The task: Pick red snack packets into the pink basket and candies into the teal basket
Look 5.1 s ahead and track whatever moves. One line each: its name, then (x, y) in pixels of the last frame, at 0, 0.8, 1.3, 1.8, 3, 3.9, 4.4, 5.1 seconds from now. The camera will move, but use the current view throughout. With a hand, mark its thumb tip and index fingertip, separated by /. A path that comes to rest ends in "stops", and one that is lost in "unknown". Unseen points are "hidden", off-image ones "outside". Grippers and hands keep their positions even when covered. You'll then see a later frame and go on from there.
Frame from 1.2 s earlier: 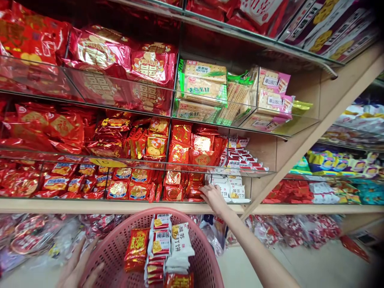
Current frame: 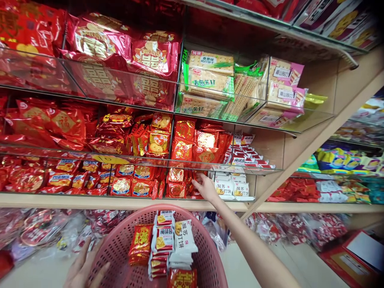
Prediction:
left hand: (102, 264)/(101, 240) (104, 264)/(105, 240) (103, 265)/(103, 242) (103, 266)/(102, 243) (103, 267)/(102, 244) (99, 271)/(98, 248) (98, 272)/(98, 249) (100, 271)/(100, 247)
right hand: (193, 180)/(194, 175) (206, 181)/(204, 177) (200, 179)/(198, 175) (194, 177)/(192, 173) (199, 176)/(198, 173) (187, 178)/(190, 181) (187, 177)/(191, 178) (195, 177)/(198, 174)

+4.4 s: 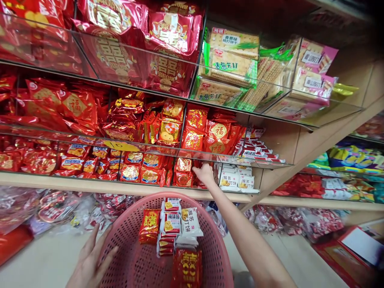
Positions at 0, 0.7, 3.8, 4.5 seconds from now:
bunch of red snack packets with gold lettering: (199, 174) (201, 172) outside (196, 268)
left hand: (112, 248)/(110, 228) (114, 247)/(112, 226) outside/(185, 263) (183, 278)/(205, 246)
right hand: (194, 167)/(197, 169) (202, 167)/(205, 165) outside/(195, 260) (215, 280)/(214, 256)

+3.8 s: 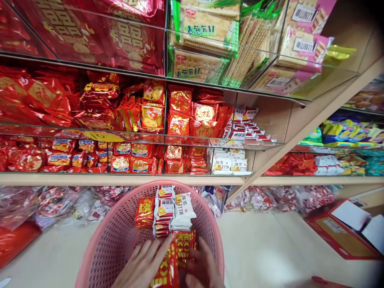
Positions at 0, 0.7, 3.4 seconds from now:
bunch of red snack packets with gold lettering: (167, 268) (188, 246) hidden
left hand: outside/(175, 243) (177, 256)/(197, 227) unknown
right hand: (187, 282)/(188, 240) (205, 255)/(206, 235) unknown

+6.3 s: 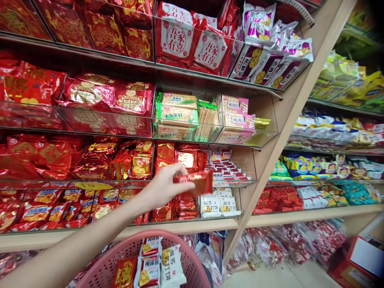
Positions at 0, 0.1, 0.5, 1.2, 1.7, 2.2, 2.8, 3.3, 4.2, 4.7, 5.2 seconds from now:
red packet with gold 福 emblem: (197, 183) (199, 207) (201, 266) (194, 227) (193, 210) (198, 191) (197, 173) (204, 180) (198, 225) (196, 225) (193, 227)
red packet with gold 福 emblem: (187, 159) (187, 159) (187, 159) (186, 161) (186, 161) (188, 162) (191, 161) (197, 173) (199, 222) (196, 223) (192, 223)
red packet with gold 福 emblem: hidden hidden hidden hidden hidden hidden hidden (186, 160) (186, 160) (188, 162) (195, 181)
left hand: (195, 186)/(186, 184) (197, 204)/(187, 200) (199, 255)/(190, 244) (184, 170)/(183, 171) (186, 171)/(184, 171) (185, 169)/(185, 168) (185, 164)/(184, 166) (192, 188)/(191, 187) (185, 174)/(184, 169) (188, 171)/(186, 166) (192, 179)/(189, 176)

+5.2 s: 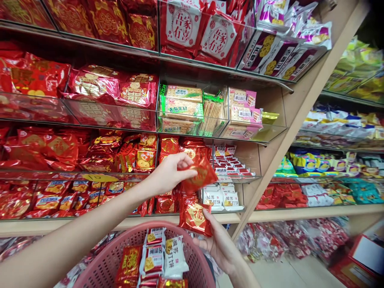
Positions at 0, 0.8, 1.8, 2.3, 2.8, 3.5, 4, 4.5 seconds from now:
red packet with gold 福 emblem: (196, 219) (192, 230) (196, 230) (200, 231) (199, 232) (196, 234) (196, 233) (191, 235)
red packet with gold 福 emblem: (199, 174) (193, 222) (197, 224) (201, 225) (200, 227) (197, 228) (196, 227) (191, 227)
bunch of red packets with gold 福 emblem: hidden (194, 144) (194, 144) (195, 146) (195, 147) (196, 151) (200, 150) (195, 190)
left hand: (197, 173)/(193, 170) (196, 210)/(194, 207) (201, 152)/(199, 143) (197, 151)/(196, 142) (197, 151)/(196, 143) (195, 151)/(201, 140) (194, 159)/(205, 150) (178, 209)/(192, 188)
right hand: (203, 211)/(194, 210) (200, 214)/(189, 216) (203, 221)/(195, 226) (206, 222)/(196, 224) (205, 224)/(196, 228) (202, 224)/(192, 229) (201, 224)/(192, 229) (199, 228)/(191, 229)

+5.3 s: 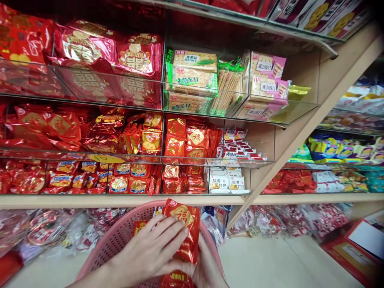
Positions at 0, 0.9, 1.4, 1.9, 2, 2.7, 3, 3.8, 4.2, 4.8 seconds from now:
bunch of red packets with gold 福 emblem: (182, 226) (165, 204) (174, 240) (162, 213) (162, 216) (172, 252) (153, 216) (175, 243) stops
left hand: (182, 263)/(187, 234) (169, 222)/(175, 188) (166, 263)/(186, 218) (166, 238)/(173, 193) (165, 240)/(175, 195) (150, 268)/(184, 229) (148, 237)/(162, 191) (161, 261)/(187, 217) (157, 256)/(189, 217) (163, 260)/(187, 214)
right hand: (191, 229)/(179, 227) (184, 238)/(172, 235) (184, 238)/(171, 238) (183, 238)/(171, 237) (184, 238)/(171, 237) (180, 240)/(169, 241) (180, 240)/(172, 240) (189, 232)/(168, 230) (188, 234)/(167, 232) (185, 236)/(166, 233)

